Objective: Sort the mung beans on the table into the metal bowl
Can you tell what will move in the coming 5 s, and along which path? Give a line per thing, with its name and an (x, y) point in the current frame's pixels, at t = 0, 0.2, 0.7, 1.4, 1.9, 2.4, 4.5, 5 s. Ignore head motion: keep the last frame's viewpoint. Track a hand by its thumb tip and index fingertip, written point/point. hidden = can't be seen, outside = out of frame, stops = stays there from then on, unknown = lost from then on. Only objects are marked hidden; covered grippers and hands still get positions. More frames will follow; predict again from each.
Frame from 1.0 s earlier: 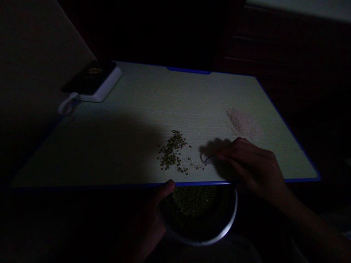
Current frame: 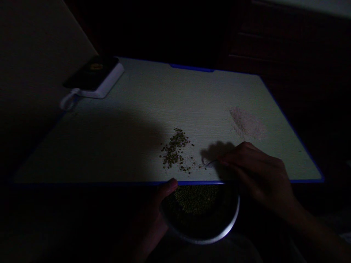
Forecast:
small thin pick tool: (212, 161) (211, 168) (213, 171) (211, 158) (207, 166) (204, 171) (205, 169) (211, 172)
left hand: (172, 208)/(172, 188) (171, 206)/(173, 188) (172, 204)/(173, 187) (178, 205)/(176, 187) (181, 202)/(182, 186) (178, 204)/(178, 186) (182, 207)/(174, 189) (182, 200)/(178, 186)
right hand: (230, 165)/(220, 165) (234, 171)/(222, 169) (234, 176)/(224, 173) (229, 167)/(216, 162) (229, 168)/(216, 167) (226, 174)/(211, 173) (227, 167)/(216, 169) (232, 171)/(221, 171)

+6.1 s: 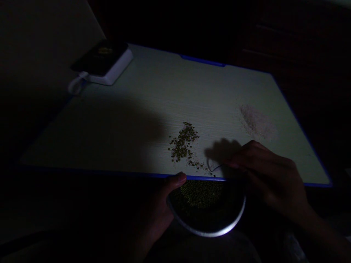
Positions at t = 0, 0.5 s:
left hand: (184, 181)/(184, 178) (190, 195)/(185, 181)

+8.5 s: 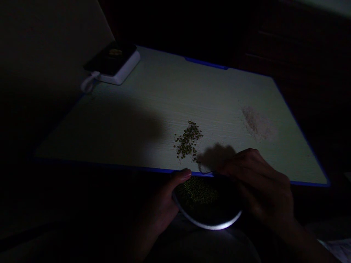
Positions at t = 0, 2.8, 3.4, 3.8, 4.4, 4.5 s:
metal bowl with mung beans: (208, 199) (205, 197) (208, 184) (207, 180) (214, 179) (214, 179)
small thin pick tool: (210, 172) (236, 112) (216, 129) (218, 137) (223, 141) (219, 141)
left hand: (191, 171)/(194, 171) (179, 181)/(178, 172) (187, 169)/(193, 162) (190, 166)/(195, 157) (195, 161)/(203, 156) (195, 160)/(203, 155)
right hand: (231, 175)/(219, 174) (243, 115)/(230, 110) (221, 132)/(217, 121) (223, 141)/(219, 130) (227, 145)/(223, 134) (226, 146)/(221, 134)

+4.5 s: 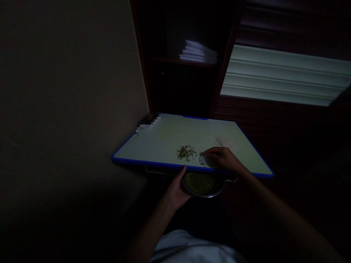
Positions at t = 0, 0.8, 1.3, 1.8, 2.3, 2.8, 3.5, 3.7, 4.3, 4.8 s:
metal bowl with mung beans: (203, 183) (203, 185) (199, 184) (200, 187) (199, 187) (199, 186) (198, 185) (198, 182) (198, 185) (196, 178)
small thin pick tool: (202, 154) (204, 151) (201, 151) (203, 152) (196, 148) (200, 153) (193, 156) (196, 157) (195, 161) (194, 163)
left hand: (188, 166)/(195, 167) (188, 168)/(191, 169) (185, 170)/(189, 169) (185, 172)/(189, 170) (183, 173)/(185, 172) (184, 171)/(185, 171) stops
right hand: (205, 156)/(204, 151) (208, 153)/(207, 151) (204, 154)/(203, 152) (208, 154)/(206, 152) (203, 149)/(198, 147) (207, 153)/(203, 152) (202, 158)/(194, 154) (207, 159)/(198, 154) (206, 163)/(198, 158) (205, 165)/(198, 159)

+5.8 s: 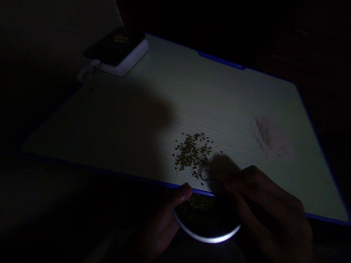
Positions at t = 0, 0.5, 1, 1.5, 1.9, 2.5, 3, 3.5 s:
small thin pick tool: (212, 180) (216, 178) (217, 177) (223, 168) (223, 159) (226, 177) (221, 178) (229, 185)
left hand: (191, 187)/(190, 179) (188, 188)/(187, 183) (188, 185)/(186, 165) (189, 186)/(190, 170) (190, 185)/(188, 169) (188, 189)/(187, 181) (189, 183)/(190, 173) (187, 184)/(190, 168)
right hand: (233, 197)/(224, 187) (239, 194)/(230, 186) (240, 187)/(229, 183) (246, 176)/(236, 172) (241, 170)/(231, 164) (245, 192)/(238, 185) (248, 184)/(234, 182) (253, 197)/(241, 192)

